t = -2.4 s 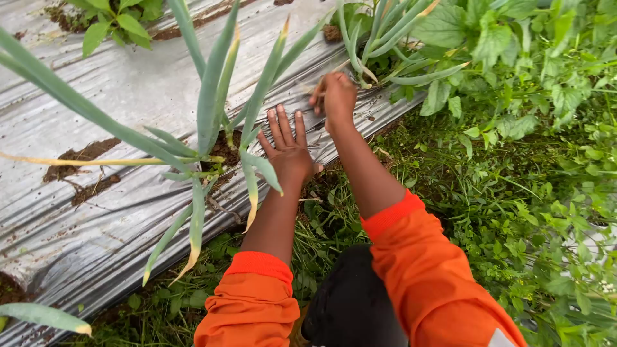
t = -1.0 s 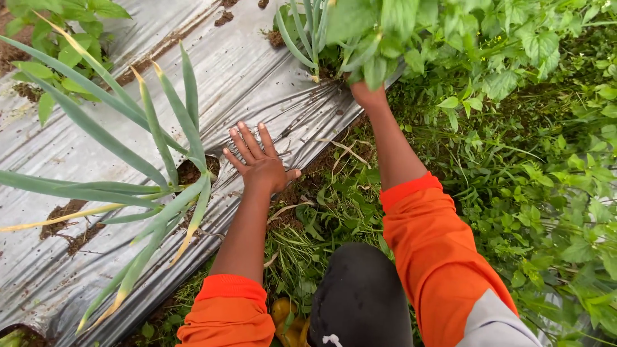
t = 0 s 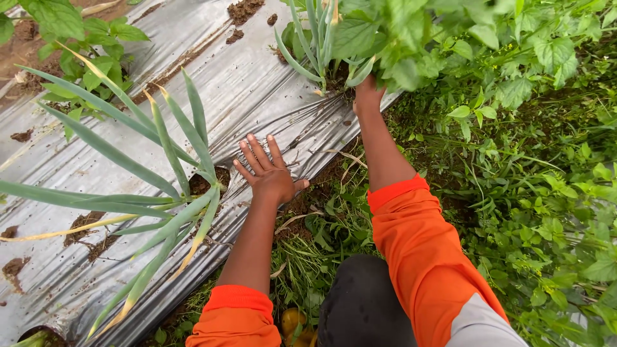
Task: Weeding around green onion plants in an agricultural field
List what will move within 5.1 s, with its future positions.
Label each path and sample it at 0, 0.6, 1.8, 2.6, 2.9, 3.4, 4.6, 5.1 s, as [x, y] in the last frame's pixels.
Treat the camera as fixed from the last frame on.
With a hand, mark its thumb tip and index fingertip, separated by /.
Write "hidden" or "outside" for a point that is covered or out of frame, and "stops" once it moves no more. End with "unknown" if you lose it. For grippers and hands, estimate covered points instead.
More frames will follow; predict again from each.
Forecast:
tall leafy weed with long stems: [415, 37] [474, 55] [476, 54] [483, 62] [491, 32] [491, 40] [496, 32] [488, 26]
left hand: [308, 182]/[268, 137] [307, 184]/[266, 137] [308, 183]/[269, 135] [311, 156]/[267, 114] [315, 154]/[268, 119] [314, 150]/[269, 110] [313, 152]/[267, 116] [318, 159]/[269, 128]
right hand: [374, 64]/[369, 69] [384, 61]/[378, 64] [393, 60]/[378, 72] [386, 74]/[377, 79] [388, 61]/[373, 69] [384, 78]/[377, 87] [387, 74]/[369, 85] [387, 68]/[366, 77]

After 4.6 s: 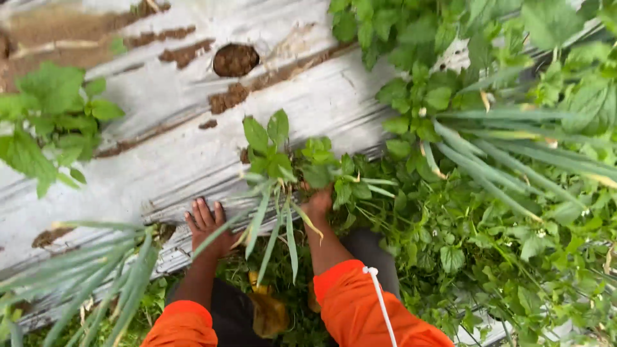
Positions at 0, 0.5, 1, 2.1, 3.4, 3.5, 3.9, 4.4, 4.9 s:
tall leafy weed with long stems: [405, 222] [402, 213] [409, 223] [403, 220] [407, 219] [406, 217] [410, 229] [404, 237] [406, 223]
left hand: [245, 235]/[217, 201] [250, 235]/[219, 201] [298, 210]/[251, 205] [298, 201]/[242, 200] [297, 204]/[244, 197] [299, 204]/[246, 199] [299, 204]/[246, 200] [299, 206]/[246, 200] [297, 208]/[248, 205]
right hand: [337, 180]/[319, 182] [338, 178]/[316, 183] [339, 177]/[327, 192] [342, 179]/[333, 196] [342, 176]/[334, 192] [339, 172]/[334, 190] [338, 182]/[333, 183] [310, 217]/[312, 199] [312, 189]/[313, 186]

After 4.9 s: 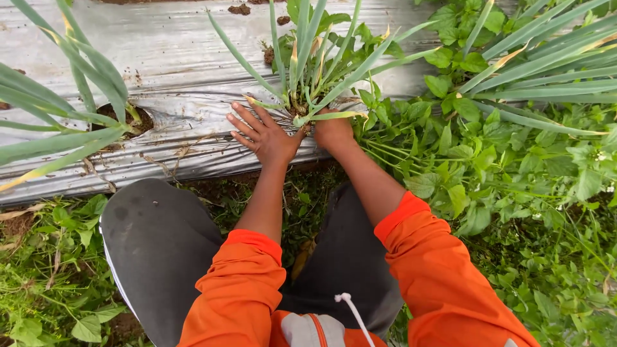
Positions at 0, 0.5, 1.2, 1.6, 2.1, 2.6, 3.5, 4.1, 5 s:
tall leafy weed with long stems: [424, 172] [431, 169] [417, 160] [433, 173] [426, 175] [433, 177] stops
small bunch of broadleaf weeds: [347, 60] [347, 60] [347, 60] [347, 60] [347, 60] [348, 64] [358, 67] [357, 73] [353, 70]
left hand: [304, 131]/[251, 102] [305, 131]/[252, 102] [307, 130]/[253, 100] [304, 128]/[254, 105] [321, 126]/[257, 108] [329, 129]/[267, 109] [296, 139]/[245, 94] [293, 143]/[246, 96] [294, 145]/[246, 96]
right hand: [321, 123]/[322, 123] [311, 119]/[318, 129] [315, 119]/[318, 132] [320, 129]/[322, 135] [329, 143]/[335, 137] [325, 93]/[330, 95] [336, 90]/[336, 90] [326, 102]/[337, 113] [336, 97]/[343, 100]

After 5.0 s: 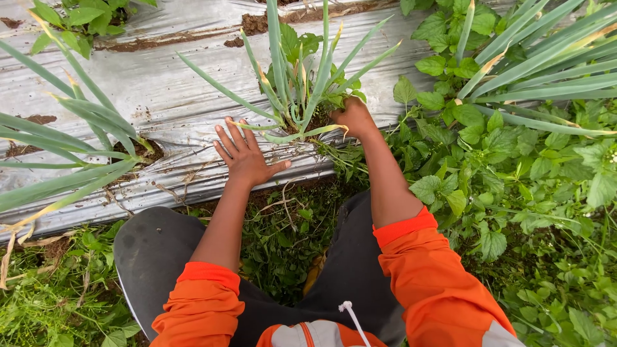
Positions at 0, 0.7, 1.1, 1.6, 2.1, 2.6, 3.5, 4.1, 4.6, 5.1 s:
small bunch of broadleaf weeds: [339, 90] [340, 87] [341, 86] [341, 85] [383, 71] [434, 69] [326, 95] [322, 86] [312, 82] [333, 62]
right hand: [330, 115]/[339, 116] [325, 110]/[326, 109] [320, 112]/[327, 116] [323, 105]/[330, 98] [358, 69]/[355, 69] [402, 69]/[401, 62] [318, 117]/[314, 111] [306, 119]/[306, 115] [306, 121]/[306, 117] [320, 115]/[320, 110]

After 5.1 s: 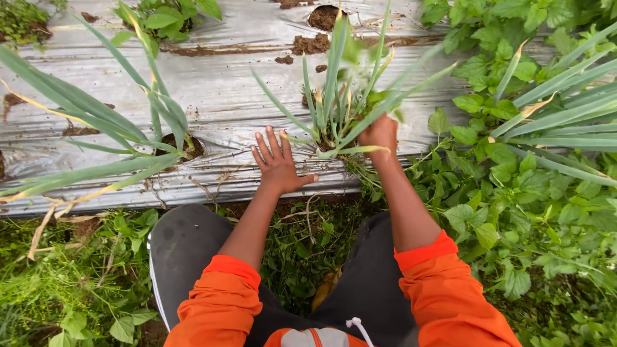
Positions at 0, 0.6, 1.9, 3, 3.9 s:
small bunch of broadleaf weeds: [374, 87] [381, 103] [497, 89] [442, 125] hidden
left hand: [319, 180]/[282, 133] [320, 181]/[282, 134] [318, 180]/[282, 133] [315, 180]/[281, 134] [288, 170]/[276, 135]
right hand: [355, 133]/[355, 129] [366, 144]/[368, 137] [461, 94]/[455, 94] [433, 151]/[427, 147] [315, 213]/[308, 216]

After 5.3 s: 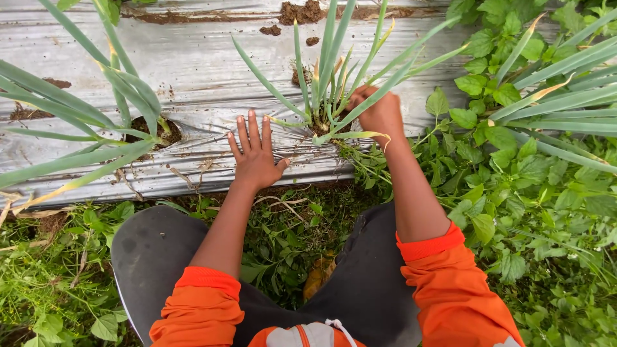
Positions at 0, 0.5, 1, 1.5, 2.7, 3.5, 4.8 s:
left hand: [289, 159]/[266, 118] [288, 160]/[265, 119] [289, 160]/[266, 119] [289, 162]/[266, 121] [286, 164]/[263, 121] [203, 183]/[193, 160] outside
right hand: [351, 100]/[351, 105] [331, 113]/[321, 108] [326, 121]/[318, 110] [338, 118]/[332, 107] [313, 202]/[308, 199] [220, 184]/[202, 170] unknown

